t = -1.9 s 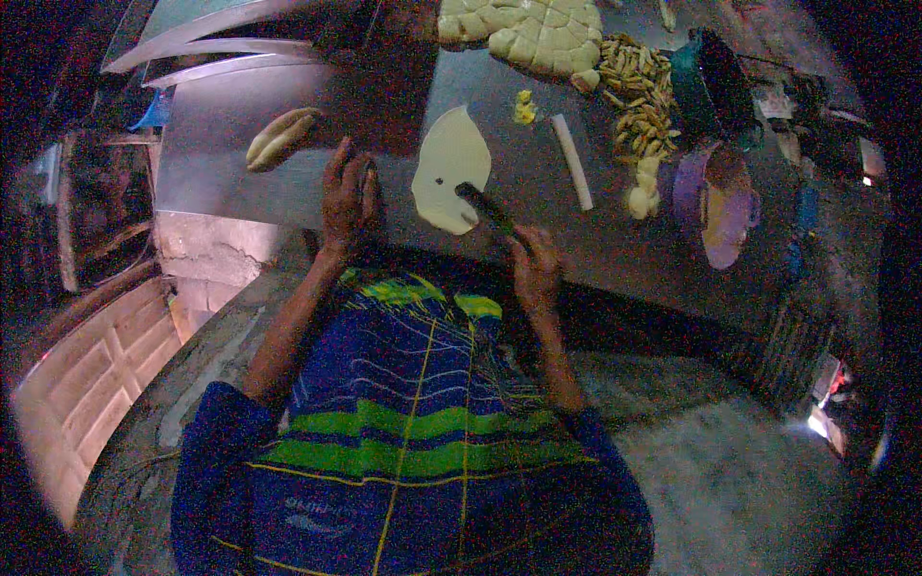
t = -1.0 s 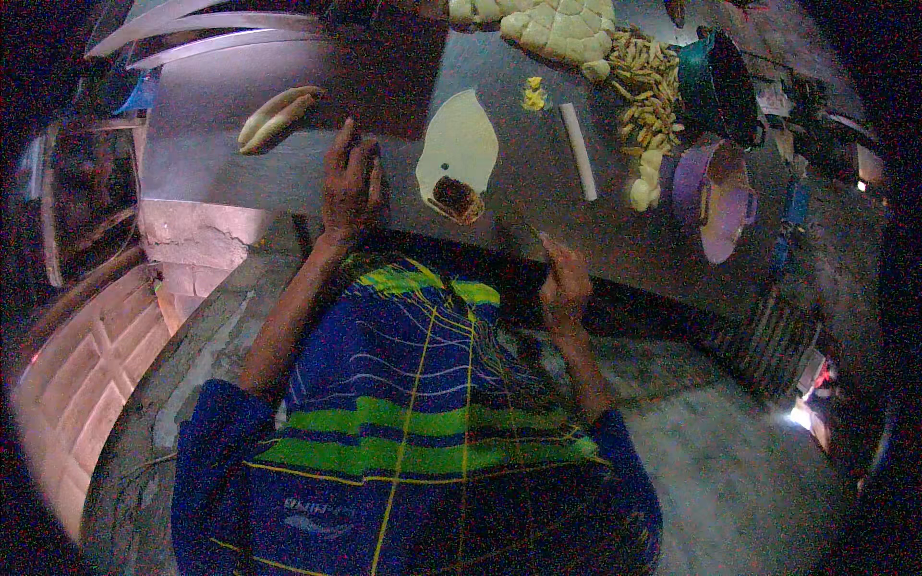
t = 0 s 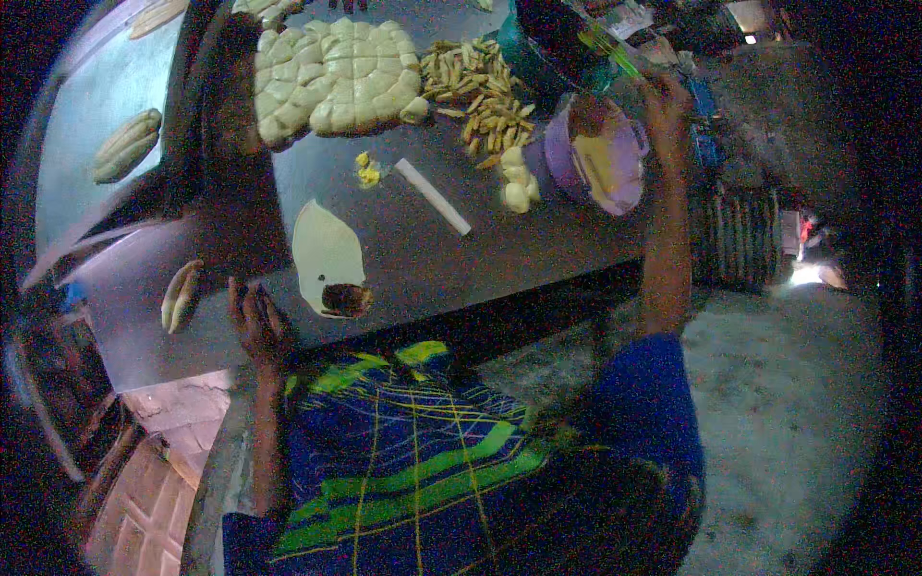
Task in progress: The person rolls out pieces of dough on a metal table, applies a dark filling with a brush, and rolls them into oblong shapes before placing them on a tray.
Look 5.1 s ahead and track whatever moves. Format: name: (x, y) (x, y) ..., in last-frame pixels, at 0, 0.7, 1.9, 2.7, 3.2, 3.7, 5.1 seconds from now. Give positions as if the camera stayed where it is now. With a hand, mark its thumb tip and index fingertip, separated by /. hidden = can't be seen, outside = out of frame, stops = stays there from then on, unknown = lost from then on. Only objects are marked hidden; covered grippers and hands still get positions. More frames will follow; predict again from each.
green-handled filling brush: (609, 50) (568, 59) stops
dough piece with dark filling: (329, 259) (329, 259) (329, 259) (329, 233) (331, 233) (329, 232) (324, 224)
left hand: (265, 300)/(259, 284) (262, 293)/(254, 275) (273, 273)/(260, 255) (315, 310)/(324, 286) (316, 295)/(315, 284) (315, 288)/(314, 274) (369, 321)/(330, 272)
right hand: (647, 85)/(650, 75) (502, 158)/(501, 163) (350, 282)/(355, 270) (385, 294)/(366, 287) (377, 266)/(374, 264) (379, 270)/(361, 258) (348, 311)/(359, 261)

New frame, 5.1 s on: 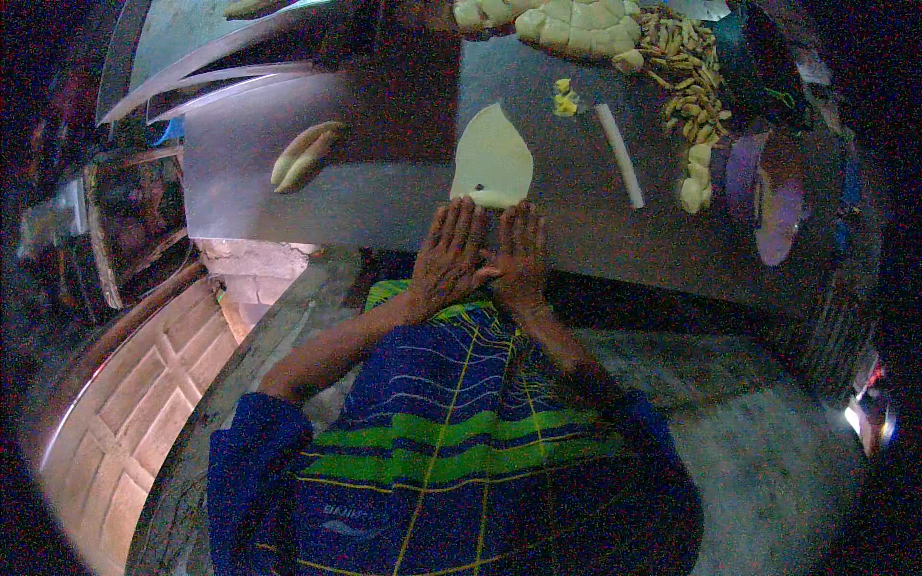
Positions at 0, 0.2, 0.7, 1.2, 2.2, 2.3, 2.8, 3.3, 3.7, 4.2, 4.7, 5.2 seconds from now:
dough piece with dark filling: (493, 161) (490, 154) (484, 143) (494, 133) (469, 131) (461, 134) (434, 165) (401, 194) (322, 224) (291, 221) (301, 224) (305, 222)
pair of oblong dough rolls: (307, 156) (307, 156) (307, 156) (307, 156) (307, 156) (307, 156) (307, 156) (307, 156) (307, 156) (307, 156) (265, 209) (271, 206)
left hand: (498, 271)/(476, 208) (502, 247)/(470, 183) (498, 208)/(456, 144) (510, 209)/(474, 144) (444, 160)/(436, 125) (436, 166)/(434, 139) (435, 198)/(442, 196) (399, 215)/(401, 210) (307, 247)/(314, 240) (277, 236)/(268, 230) (267, 248)/(259, 237) (270, 244)/(255, 221)
right hand: (478, 251)/(508, 208) (478, 229)/(515, 182) (479, 195)/(517, 147) (488, 186)/(527, 137) (515, 124)/(523, 85) (495, 139)/(493, 109) (458, 203)/(459, 186) (411, 161)/(379, 160) (347, 196)/(335, 192) (319, 196)/(315, 176) (360, 200)/(343, 183) (376, 187)/(352, 161)

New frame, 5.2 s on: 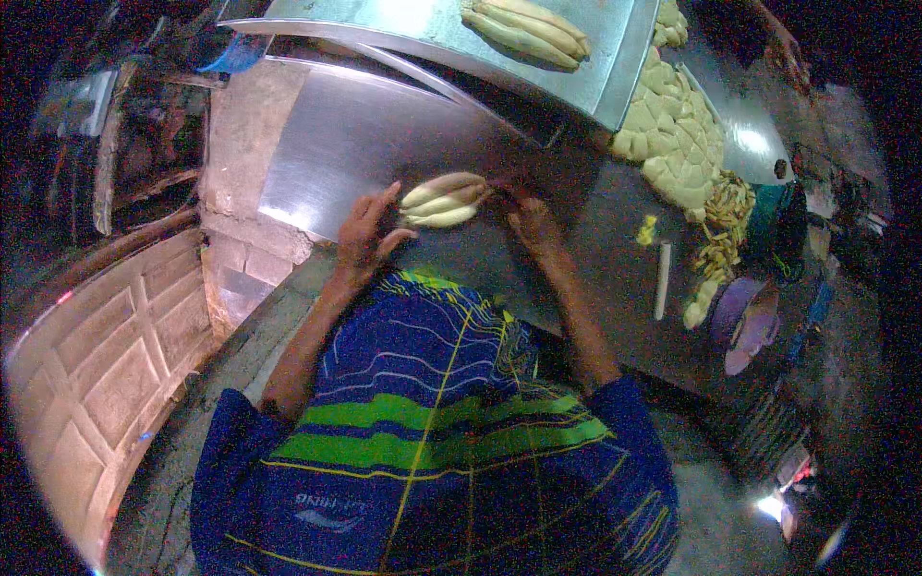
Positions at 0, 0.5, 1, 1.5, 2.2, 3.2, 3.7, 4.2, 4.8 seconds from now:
dough piece with dark filling: (444, 216) (450, 209) (446, 205) (450, 199) (441, 201) (363, 8) (377, 15) (377, 15) (365, 11)
pair of oblong dough rolls: (442, 192) (446, 188) (441, 186) (446, 180) (438, 183) outside outside outside outside
left hand: (407, 224)/(402, 196) (400, 217)/(403, 203) (412, 219)/(405, 189) (408, 206)/(405, 199) (405, 193)/(401, 187) outside outside (317, 1)/outside outside
right hand: (508, 210)/(499, 180) (515, 203)/(501, 183) (498, 194)/(484, 172) (506, 191)/(488, 170) (464, 182)/(466, 174) outside (422, 4)/outside (425, 6)/(436, 4) outside

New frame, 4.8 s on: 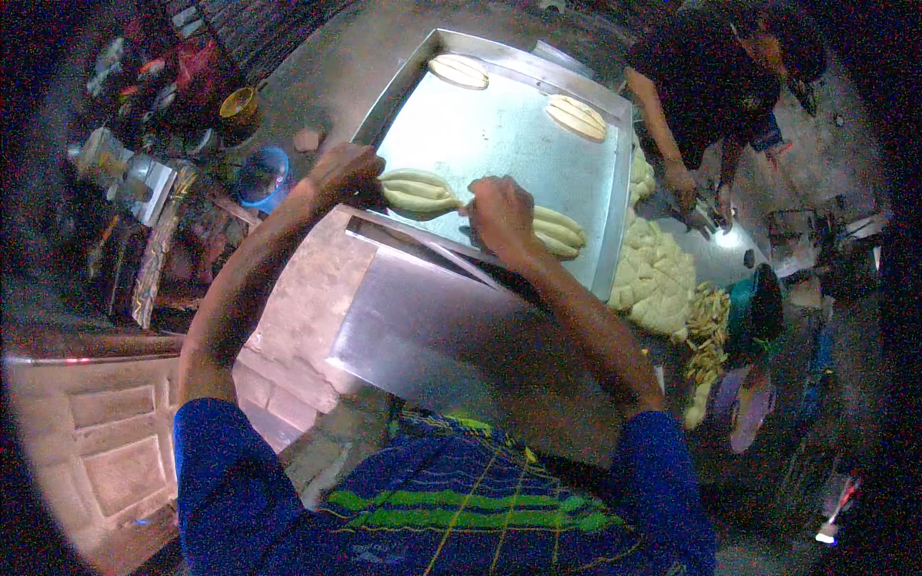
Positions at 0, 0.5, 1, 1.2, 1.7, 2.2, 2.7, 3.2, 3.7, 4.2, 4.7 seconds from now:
dough piece with dark filling: (418, 203) (400, 197) (400, 197) (400, 197) (416, 197) (408, 193) (475, 219) stops
pair of oblong dough rolls: (419, 184) (406, 184) (406, 184) (406, 184) (423, 180) (411, 179) (479, 209) stops
small plain dough piece: (694, 416) (694, 416) (694, 416) (694, 416) (694, 416) (694, 416) (694, 416) (686, 423) (667, 437) (631, 421) (600, 409)
left hand: (372, 185)/(361, 177) (349, 169)/(347, 160) (357, 155)/(360, 146) (356, 169)/(368, 154) (378, 180)/(363, 177) (362, 166)/(354, 161) (328, 171)/(324, 163) (558, 413)/(563, 403) (621, 437)/(616, 432) (599, 425)/(606, 397) (567, 410)/(582, 394)
right hand: (473, 198)/(477, 197) (587, 372)/(594, 361) (635, 413)/(638, 405) (637, 408)/(640, 400) (612, 411)/(620, 403) (608, 413)/(615, 407) (631, 432)/(633, 425) (667, 416)/(677, 417) (640, 442)/(646, 431) (607, 431)/(622, 409) (590, 417)/(600, 400)

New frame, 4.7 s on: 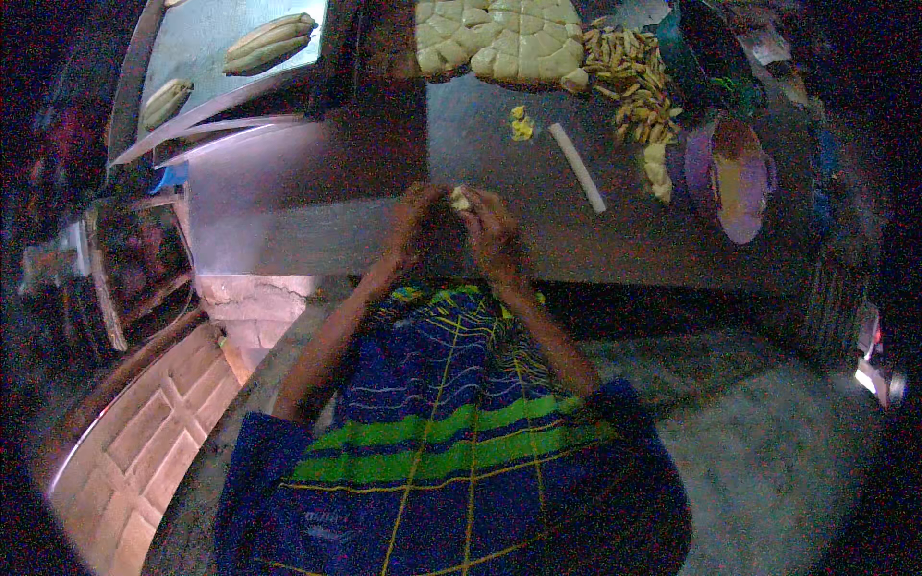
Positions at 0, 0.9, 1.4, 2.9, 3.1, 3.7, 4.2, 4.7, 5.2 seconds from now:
dough piece with dark filling: (171, 107) (171, 107) (171, 107) (171, 107) (171, 107) (181, 97) (190, 90) (186, 95) (182, 94)
pair of oblong dough rolls: (164, 99) (164, 99) (164, 99) (164, 99) (164, 99) (177, 90) (187, 83) (183, 89) (180, 88)
small plain dough piece: (460, 200) (465, 182) (452, 195) stops
left hand: (439, 216)/(447, 189) (463, 225)/(457, 179) (462, 255)/(459, 208) (178, 103)/(179, 72) (193, 104)/(201, 68) (195, 96)/(196, 89) (196, 92)/(202, 72) (197, 91)/(196, 79) (188, 93)/(189, 80)
right hand: (464, 215)/(467, 187) (476, 208)/(476, 168) (478, 225)/(481, 183) (588, 183)/(607, 171) stops

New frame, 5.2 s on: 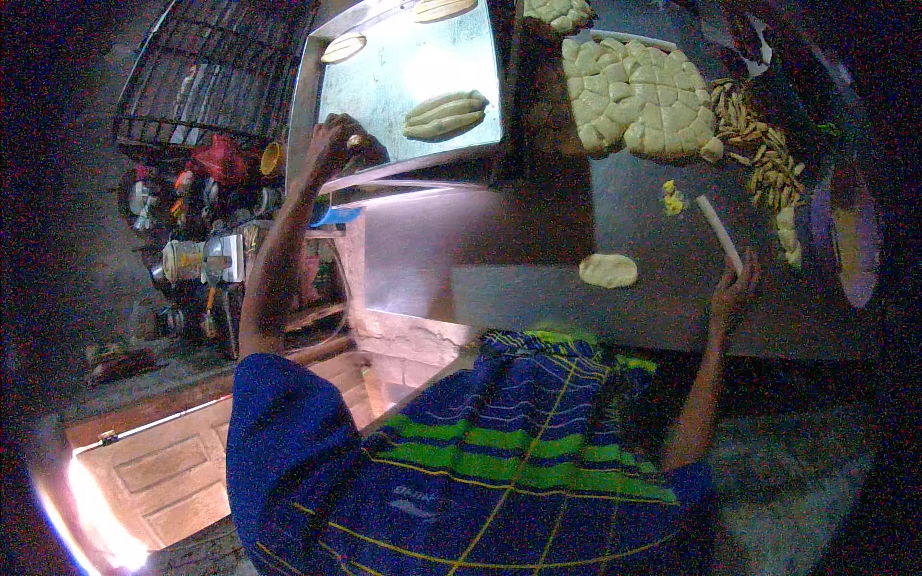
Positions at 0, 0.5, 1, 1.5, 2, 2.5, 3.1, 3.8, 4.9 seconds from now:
small plain dough piece: (608, 269) (608, 269) (608, 269) (608, 269) (608, 269) (615, 258) (598, 269) (616, 307) (612, 281)
white rolling pin: (722, 236) (722, 236) (722, 236) (719, 231) (650, 254) (611, 256) (602, 292) (621, 284) (619, 235)
left hand: (359, 144)/(359, 133) (360, 147)/(359, 143) (357, 133)/(360, 120) (289, 176)/(280, 168) (504, 268)/(496, 253) (595, 252)/(587, 231) (584, 282)/(562, 251) (604, 285)/(597, 259) (599, 216)/(581, 192)
right hand: (733, 261)/(749, 248) (735, 265)/(750, 253) (735, 264)/(751, 250) (732, 255)/(746, 241) (680, 268)/(684, 249) (634, 260)/(628, 236) (636, 302)/(622, 274) (630, 270)/(657, 237) (640, 245)/(640, 221)

